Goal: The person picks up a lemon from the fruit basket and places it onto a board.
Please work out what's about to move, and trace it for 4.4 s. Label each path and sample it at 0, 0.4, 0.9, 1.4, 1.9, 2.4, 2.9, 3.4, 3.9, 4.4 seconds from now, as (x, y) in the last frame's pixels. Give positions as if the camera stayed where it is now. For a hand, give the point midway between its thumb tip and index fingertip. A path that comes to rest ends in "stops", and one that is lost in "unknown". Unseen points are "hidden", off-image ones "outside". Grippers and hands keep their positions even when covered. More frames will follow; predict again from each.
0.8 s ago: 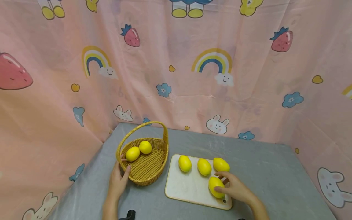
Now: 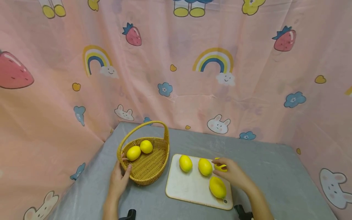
yellow lemon: (146, 147) (146, 147) (146, 147) (146, 147) (146, 147) (147, 154) (148, 161) (149, 165) (149, 164) (151, 157)
right hand: (215, 166) (193, 156) (164, 148) (155, 151) (152, 149) (145, 152) (150, 163) (152, 167) (152, 165) (152, 156)

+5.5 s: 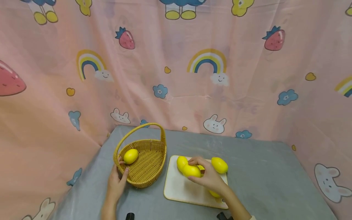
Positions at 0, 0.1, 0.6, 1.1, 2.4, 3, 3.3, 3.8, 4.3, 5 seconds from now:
yellow lemon: (191, 172) (194, 174) (200, 184) (199, 188) (199, 189) (204, 187) stops
right hand: (192, 170) (194, 172) (199, 182) (198, 187) (199, 188) (184, 174) (166, 166) (146, 156) (138, 153) (132, 162)

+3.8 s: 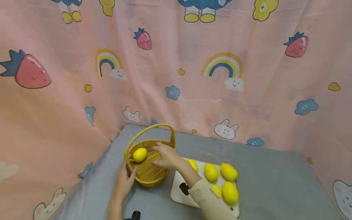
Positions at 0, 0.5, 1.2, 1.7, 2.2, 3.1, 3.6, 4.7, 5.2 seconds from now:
yellow lemon: (140, 155) (140, 155) (138, 155) hidden hidden (168, 175) (185, 187) (188, 192) (189, 193)
right hand: (156, 156) (148, 153) (141, 161) (148, 166) (158, 171) (168, 176) (185, 188) (189, 192) (190, 195)

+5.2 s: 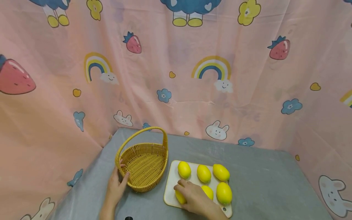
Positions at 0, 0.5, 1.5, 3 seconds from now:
right hand: (183, 196) (183, 196) (184, 195) (184, 184)

